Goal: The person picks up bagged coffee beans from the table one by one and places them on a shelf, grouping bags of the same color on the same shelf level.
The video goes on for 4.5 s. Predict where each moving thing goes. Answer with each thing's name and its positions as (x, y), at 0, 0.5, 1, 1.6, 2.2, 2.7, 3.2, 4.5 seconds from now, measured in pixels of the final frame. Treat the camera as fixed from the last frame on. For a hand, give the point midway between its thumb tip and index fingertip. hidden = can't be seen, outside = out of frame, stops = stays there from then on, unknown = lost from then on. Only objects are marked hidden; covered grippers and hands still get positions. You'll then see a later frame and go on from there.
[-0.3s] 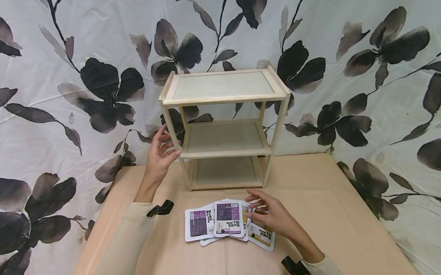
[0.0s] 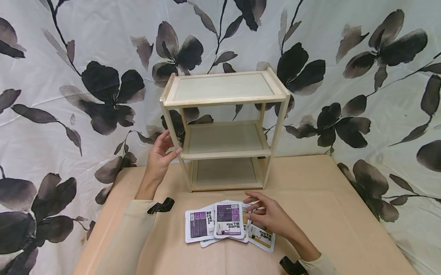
purple coffee bag: (228, 220) (228, 220) (226, 216) (226, 221) (224, 229) (226, 225) (225, 217) (229, 189)
right hand: (250, 204) (252, 208) (240, 204) (235, 212) (234, 220) (236, 220) (236, 212) (242, 187)

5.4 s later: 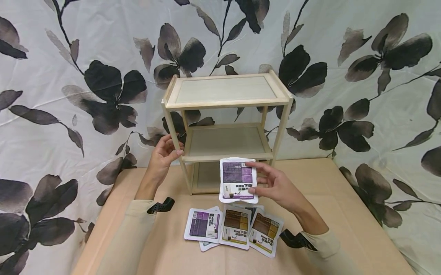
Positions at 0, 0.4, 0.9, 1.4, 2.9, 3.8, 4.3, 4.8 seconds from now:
purple coffee bag: (238, 180) (241, 173) (243, 164) (248, 142) (260, 86) (257, 77) (250, 80) (250, 87)
right hand: (254, 179) (258, 170) (261, 159) (268, 138) (281, 82) (276, 70) (270, 73) (274, 69)

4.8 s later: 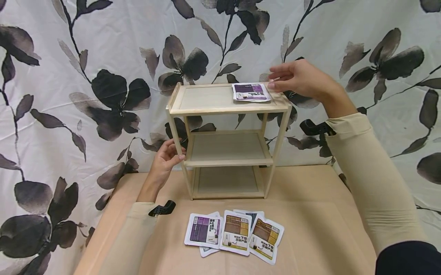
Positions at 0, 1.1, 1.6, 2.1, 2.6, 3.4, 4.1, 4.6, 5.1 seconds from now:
right hand: (274, 77) (271, 106) (257, 137) (245, 160) (234, 179) (221, 201) (213, 211) (210, 219) (210, 227)

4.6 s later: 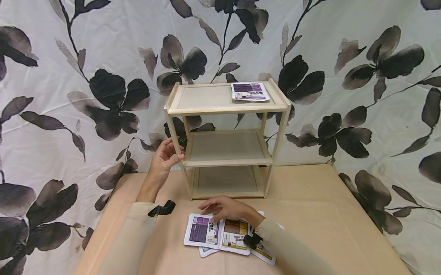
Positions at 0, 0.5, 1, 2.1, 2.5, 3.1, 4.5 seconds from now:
purple coffee bag: (203, 231) (203, 231) (204, 231) (213, 229) (217, 228) (218, 227) (221, 200)
right hand: (210, 215) (210, 223) (209, 226) (219, 221) (224, 224) (224, 224) (233, 194)

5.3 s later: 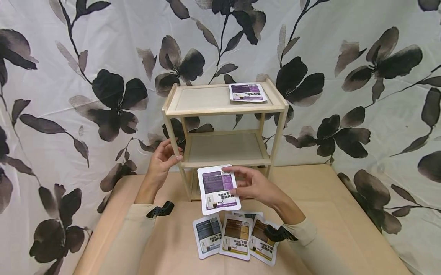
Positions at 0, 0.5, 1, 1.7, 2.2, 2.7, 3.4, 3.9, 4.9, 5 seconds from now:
purple coffee bag: (219, 189) (219, 180) (219, 169) (220, 153) (216, 137) (216, 121) (211, 101) (209, 89) (206, 91) (205, 89)
right hand: (233, 181) (234, 171) (235, 160) (237, 143) (234, 126) (233, 112) (227, 92) (224, 80) (219, 81) (219, 81)

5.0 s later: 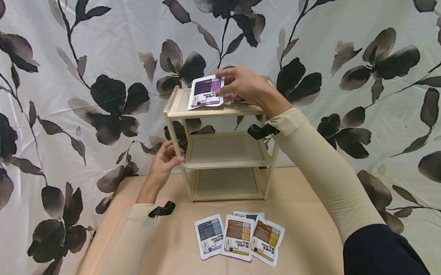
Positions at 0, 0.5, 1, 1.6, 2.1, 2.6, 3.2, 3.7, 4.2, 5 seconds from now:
right hand: (220, 83) (224, 84) (227, 89) (233, 109) (234, 134) (238, 161) (249, 179) (253, 191) (254, 203) (248, 220)

